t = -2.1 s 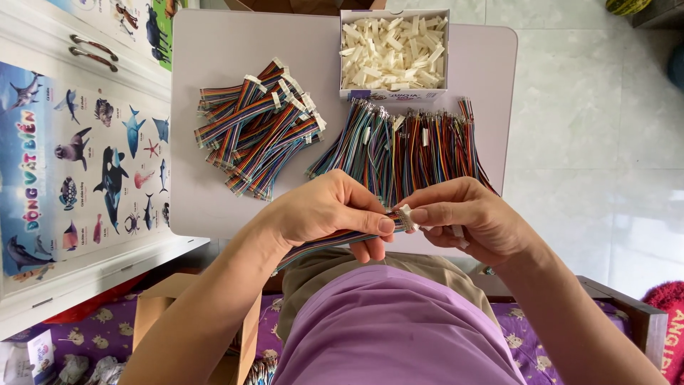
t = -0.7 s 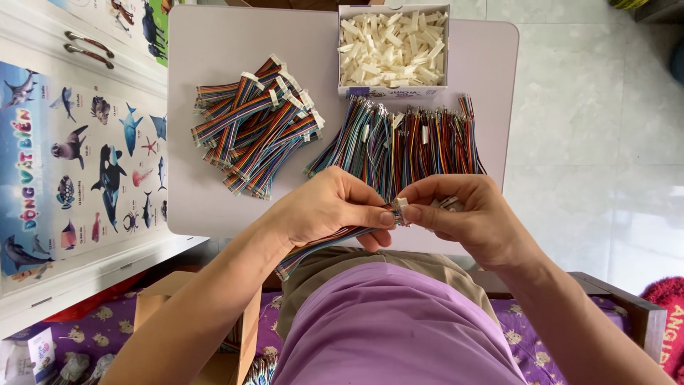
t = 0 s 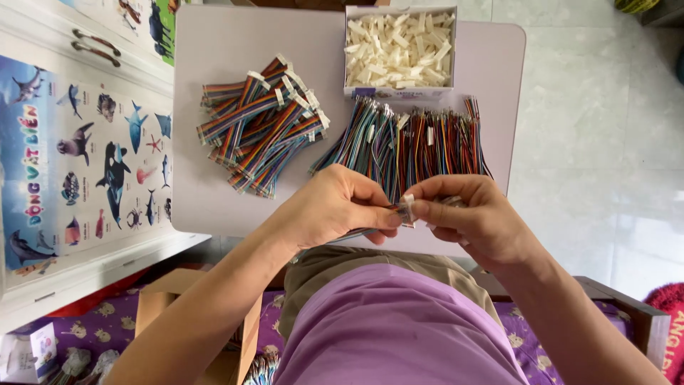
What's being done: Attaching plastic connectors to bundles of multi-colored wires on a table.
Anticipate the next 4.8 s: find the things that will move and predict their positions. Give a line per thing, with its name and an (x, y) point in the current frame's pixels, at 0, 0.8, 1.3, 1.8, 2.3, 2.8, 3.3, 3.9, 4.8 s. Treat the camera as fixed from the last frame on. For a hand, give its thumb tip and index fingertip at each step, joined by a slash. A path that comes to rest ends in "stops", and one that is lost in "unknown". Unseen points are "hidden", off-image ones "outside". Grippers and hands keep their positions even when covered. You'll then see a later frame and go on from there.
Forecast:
rainbow ribbon cable: (340, 233) (345, 224) (355, 222) (352, 222) (348, 212) (344, 207) (348, 201) (335, 184) (329, 183)
white plastic connector: (408, 207) (406, 194) (410, 194) (408, 193) (411, 189) (409, 189) (405, 179) (408, 169) (392, 171)
handful of white plastic connectors: (451, 202) (451, 196) (454, 196) (451, 195) (454, 192) (448, 194) (444, 189) (444, 210) (435, 210)
left hand: (397, 218)/(393, 221) (405, 208)/(393, 219) (389, 187)/(391, 192) (386, 187)/(383, 190) (394, 198)/(388, 199) (396, 198)/(382, 208) (397, 195)/(382, 200) (382, 191)/(385, 182) (379, 194)/(383, 182)
right hand: (417, 209)/(410, 205) (412, 199)/(404, 198) (418, 195)/(408, 193) (417, 194)/(406, 190) (420, 189)/(410, 185) (411, 192)/(406, 191) (411, 182)/(404, 181) (416, 168)/(408, 168) (402, 174)/(395, 173)

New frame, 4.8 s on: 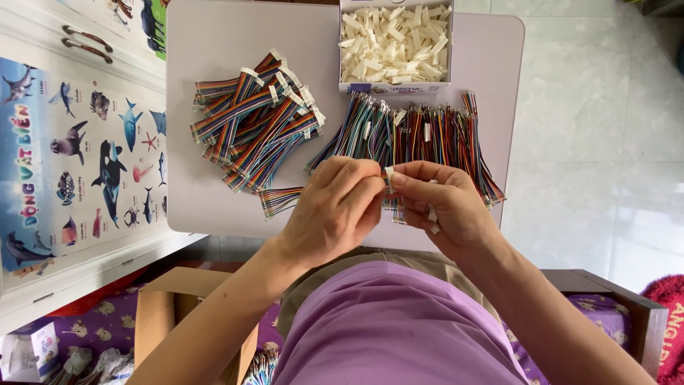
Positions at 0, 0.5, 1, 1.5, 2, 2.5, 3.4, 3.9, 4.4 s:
rainbow ribbon cable: (325, 190) (239, 140) stops
white plastic connector: (389, 178) (285, 140) stops
rainbow ribbon cable: hidden hidden hidden hidden (378, 149) (384, 155) (369, 219) (369, 233) (362, 238)
handful of white plastic connectors: (433, 215) (439, 204) (403, 230) (412, 230) (424, 230) hidden hidden (455, 218) hidden
left hand: (376, 199)/(380, 187) (315, 252)/(310, 254) (363, 234)/(358, 227) (366, 191)/(354, 193) (352, 202)/(393, 202) (394, 194)/(407, 181) (410, 182)/(411, 187) (404, 196)/(414, 194) (404, 190)/(414, 194)
right hand: (399, 178)/(392, 177) (421, 160)/(406, 182) (390, 188)/(372, 218) (415, 164)/(404, 183) (397, 202)/(402, 228) (398, 208)/(387, 223) (433, 164)/(412, 181) (428, 156)/(405, 175) (411, 173)/(391, 178)

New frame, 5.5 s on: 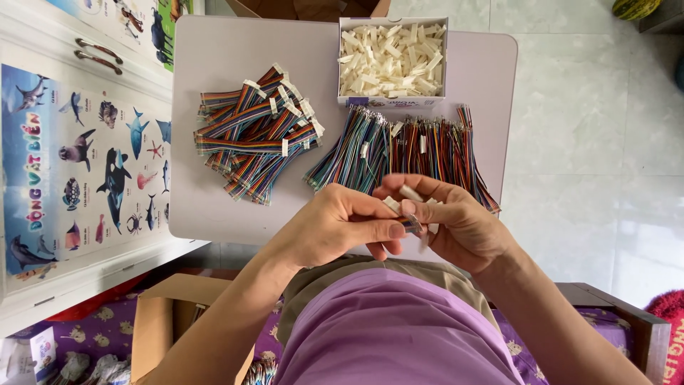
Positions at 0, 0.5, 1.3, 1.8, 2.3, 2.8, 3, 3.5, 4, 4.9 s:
rainbow ribbon cable: (347, 237) (336, 235) (331, 233) (332, 234) (334, 242) (332, 235) (332, 239) (335, 236) (336, 220) (331, 230)
white plastic connector: (410, 195) (404, 208) (403, 208) (400, 205) (397, 203) (398, 208) (397, 203) (389, 210) (391, 195) (386, 204)
handful of white plastic connectors: (427, 212) (452, 224) hidden hidden (444, 201) (442, 201) (438, 206) (429, 210) (432, 200) (419, 206)
white plastic connector: (423, 243) (409, 247) stops
left hand: (397, 228)/(401, 237) (386, 220)/(383, 233) (385, 215)/(384, 227) (385, 217)/(387, 225) (388, 219)/(388, 227) (386, 216)/(386, 222) (388, 213)/(390, 222) (378, 217)/(376, 234) (377, 211)/(366, 226) (376, 213)/(371, 222)
right hand: (411, 197)/(400, 171) (416, 205)/(403, 202) (418, 205)/(402, 199) (412, 202)/(401, 200) (406, 205)/(399, 199) (405, 211)/(397, 206) (397, 206)/(394, 201) (394, 213)/(390, 209) (398, 200)/(390, 194) (394, 204)/(386, 201)

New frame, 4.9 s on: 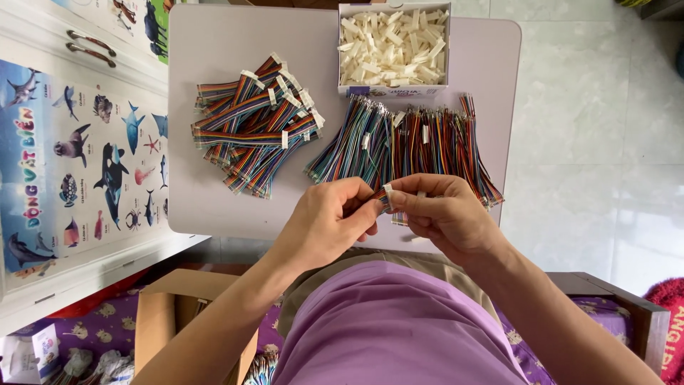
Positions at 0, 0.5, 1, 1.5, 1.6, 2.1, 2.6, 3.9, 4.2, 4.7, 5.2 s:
rainbow ribbon cable: (333, 222) (333, 223) (332, 220) (335, 219) (329, 218) (259, 139) stops
white plastic connector: (388, 196) (385, 195) (385, 191) (382, 191) (381, 194) (256, 85) stops
rainbow ribbon cable: hidden hidden hidden hidden hidden hidden hidden (404, 163) (429, 172) (373, 154) (360, 182)
handful of white plastic connectors: (423, 197) (421, 196) (420, 196) (418, 199) (419, 197) (437, 220) (452, 239) hidden hidden hidden hidden
left hand: (380, 204)/(374, 214) (380, 202)/(374, 212) (374, 204)/(366, 211) (378, 206)/(367, 216) (375, 206)/(367, 217) (367, 162)/(356, 150) (423, 191)/(388, 193) (374, 193)/(369, 210) (355, 190)/(344, 194) (388, 203)/(397, 198) (342, 121)/(365, 128)
right hand: (398, 195)/(389, 192) (395, 196)/(385, 194) (394, 193)/(384, 187) (391, 196)/(383, 190) (394, 192)/(386, 189) (418, 248)/(412, 233) (435, 221)/(427, 225) (397, 215)/(387, 233) (402, 222)/(391, 228) (387, 219)/(378, 229) (379, 242)/(373, 250)

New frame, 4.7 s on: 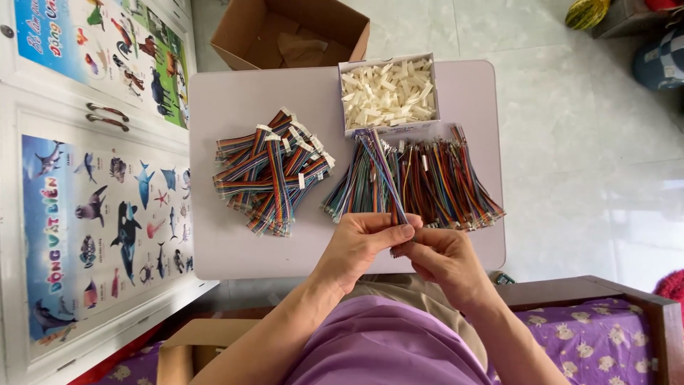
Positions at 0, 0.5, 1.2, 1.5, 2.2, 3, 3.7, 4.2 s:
rainbow ribbon cable: (388, 187) (383, 217) (381, 259) (354, 241) (346, 257) (345, 262) (340, 258) (340, 258)
white plastic connector: hidden hidden hidden (408, 201) (397, 228) (410, 237) (401, 230) (401, 231)
left hand: (409, 229)/(415, 224) (366, 164)/(385, 167) (405, 211)/(417, 217) (376, 204)/(389, 205) (395, 242)/(404, 245) (395, 246)/(395, 257) (394, 243)/(393, 249) (394, 242)/(392, 249)
right hand: (408, 244)/(400, 255) (404, 266)/(399, 275) (407, 194)/(398, 194) (424, 185)/(400, 183) (411, 220)/(403, 221) (419, 235)/(405, 232) (410, 233)/(404, 230) (407, 235)/(402, 232)

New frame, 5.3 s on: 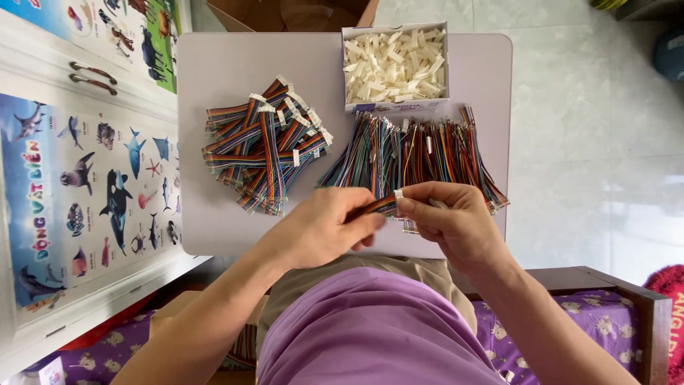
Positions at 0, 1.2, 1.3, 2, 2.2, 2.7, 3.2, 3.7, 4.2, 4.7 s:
rainbow ribbon cable: (342, 219) (307, 176) (312, 179) stops
white plastic connector: (399, 198) (321, 135) stops
rainbow ribbon cable: (407, 184) (413, 193) (421, 212) (410, 162) (413, 162) (394, 173) (388, 227) (384, 247) (377, 243) (382, 224)
handful of white plastic connectors: (437, 204) hidden hidden hidden (440, 249) hidden hidden hidden hidden hidden
left hand: (382, 221)/(372, 230) (379, 196)/(378, 194) (404, 223)/(404, 238) (420, 219)/(423, 213) (422, 212)/(437, 203) (389, 156)/(404, 151) (412, 182)/(423, 178) (420, 207)/(433, 202) (412, 199)/(428, 211) (406, 194)/(416, 199)
right hand: (407, 205)/(402, 199) (421, 236)/(427, 240) (443, 241)/(437, 257) (424, 223)/(431, 250) (426, 218)/(430, 246) (412, 231)/(391, 244) (423, 215)/(406, 224) (446, 169)/(417, 187) (424, 181)/(412, 185) (430, 171)/(429, 201)

